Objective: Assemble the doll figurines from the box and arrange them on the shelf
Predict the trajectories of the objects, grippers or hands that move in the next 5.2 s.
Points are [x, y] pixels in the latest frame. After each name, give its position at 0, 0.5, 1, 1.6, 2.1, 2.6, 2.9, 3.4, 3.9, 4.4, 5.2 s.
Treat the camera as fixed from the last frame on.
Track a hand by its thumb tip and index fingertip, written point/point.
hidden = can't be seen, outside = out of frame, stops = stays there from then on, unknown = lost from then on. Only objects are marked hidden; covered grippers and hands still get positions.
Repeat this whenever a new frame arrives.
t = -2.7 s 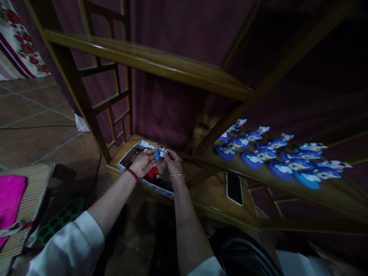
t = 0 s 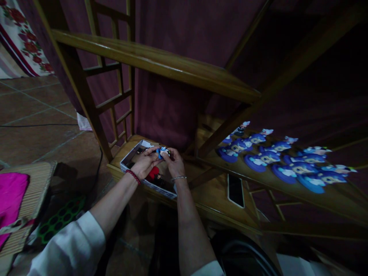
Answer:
doll figurine with light blue base: [162, 152] [163, 151] [164, 152] [165, 152] [166, 152] [165, 152] [164, 151] [163, 152] [164, 154] [165, 153] [169, 177]
left hand: [159, 155]/[160, 146] [160, 155]/[160, 149] [163, 156]/[162, 148] [164, 157]/[164, 147] [164, 158]/[165, 147] [164, 156]/[164, 147] [163, 155]/[163, 147] [163, 155]/[165, 152] [161, 154]/[163, 154] [161, 154]/[163, 152] [165, 183]/[167, 180]
right hand: [163, 154]/[165, 150] [164, 153]/[165, 148] [164, 153]/[166, 151] [166, 151]/[167, 151] [166, 151]/[166, 151] [166, 151]/[167, 150] [165, 152]/[166, 149] [166, 153]/[165, 148] [166, 154]/[165, 148] [167, 154]/[166, 146] [172, 179]/[172, 167]

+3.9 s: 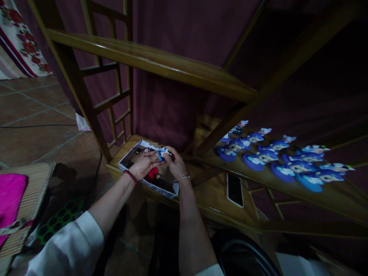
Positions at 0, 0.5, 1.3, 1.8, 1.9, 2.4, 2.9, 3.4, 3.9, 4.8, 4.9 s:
doll figurine with light blue base: [163, 153] [164, 153] [167, 177] [184, 208] [189, 214] [233, 226] [267, 236] [285, 245] [324, 256] outside outside
left hand: [160, 154]/[162, 153] [160, 154]/[162, 152] [163, 183]/[165, 180] [178, 222]/[184, 217] [181, 227]/[188, 225] [230, 245]/[241, 235] [255, 246]/[264, 240] [276, 254]/[297, 253] [314, 265]/[331, 260] outside outside
right hand: [165, 154]/[163, 148] [165, 154]/[165, 146] [170, 178]/[170, 167] [187, 213]/[185, 188] [193, 220]/[189, 194] [236, 230]/[230, 198] [278, 250]/[262, 214] [290, 255]/[273, 226] [335, 272]/[313, 240] outside outside

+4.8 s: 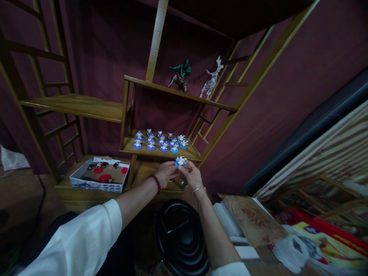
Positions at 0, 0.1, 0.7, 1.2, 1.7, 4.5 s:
doll figurine with light blue base: [181, 163] [182, 161] [189, 151] stops
left hand: [180, 168]/[181, 164] [182, 168]/[183, 163] [184, 166]/[190, 157] [187, 166]/[187, 156] [189, 166]/[187, 157] [185, 172]/[188, 158]
right hand: [179, 167]/[182, 161] [181, 166]/[184, 160] [187, 155]/[190, 152] [187, 153]/[190, 149] [186, 155]/[188, 148] unknown

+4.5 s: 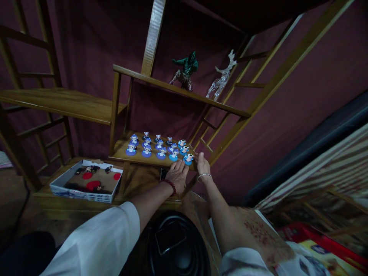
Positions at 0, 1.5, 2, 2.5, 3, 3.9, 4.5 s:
left hand: [185, 185]/[188, 167] [184, 185]/[188, 167] [183, 187]/[188, 169] [180, 190]/[186, 173] [181, 185]/[185, 174] [179, 182]/[183, 175] [179, 180]/[184, 171]

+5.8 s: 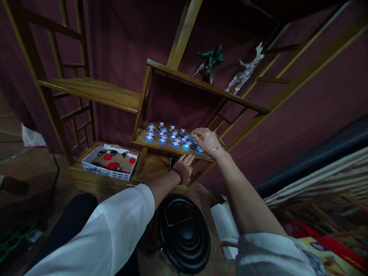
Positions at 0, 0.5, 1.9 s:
right hand: [193, 136]/[190, 135] [158, 161]/[155, 161] [117, 180]/[118, 174]

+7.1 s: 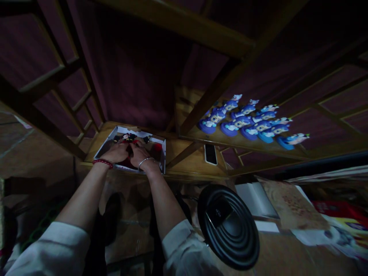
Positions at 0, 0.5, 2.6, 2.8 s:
left hand: [126, 154]/[131, 150] [131, 147]/[133, 145] [123, 146]/[125, 142] [125, 147]/[128, 142]
right hand: [130, 157]/[127, 145] [133, 152]/[132, 142] [138, 145]/[136, 136] [135, 147]/[133, 137]

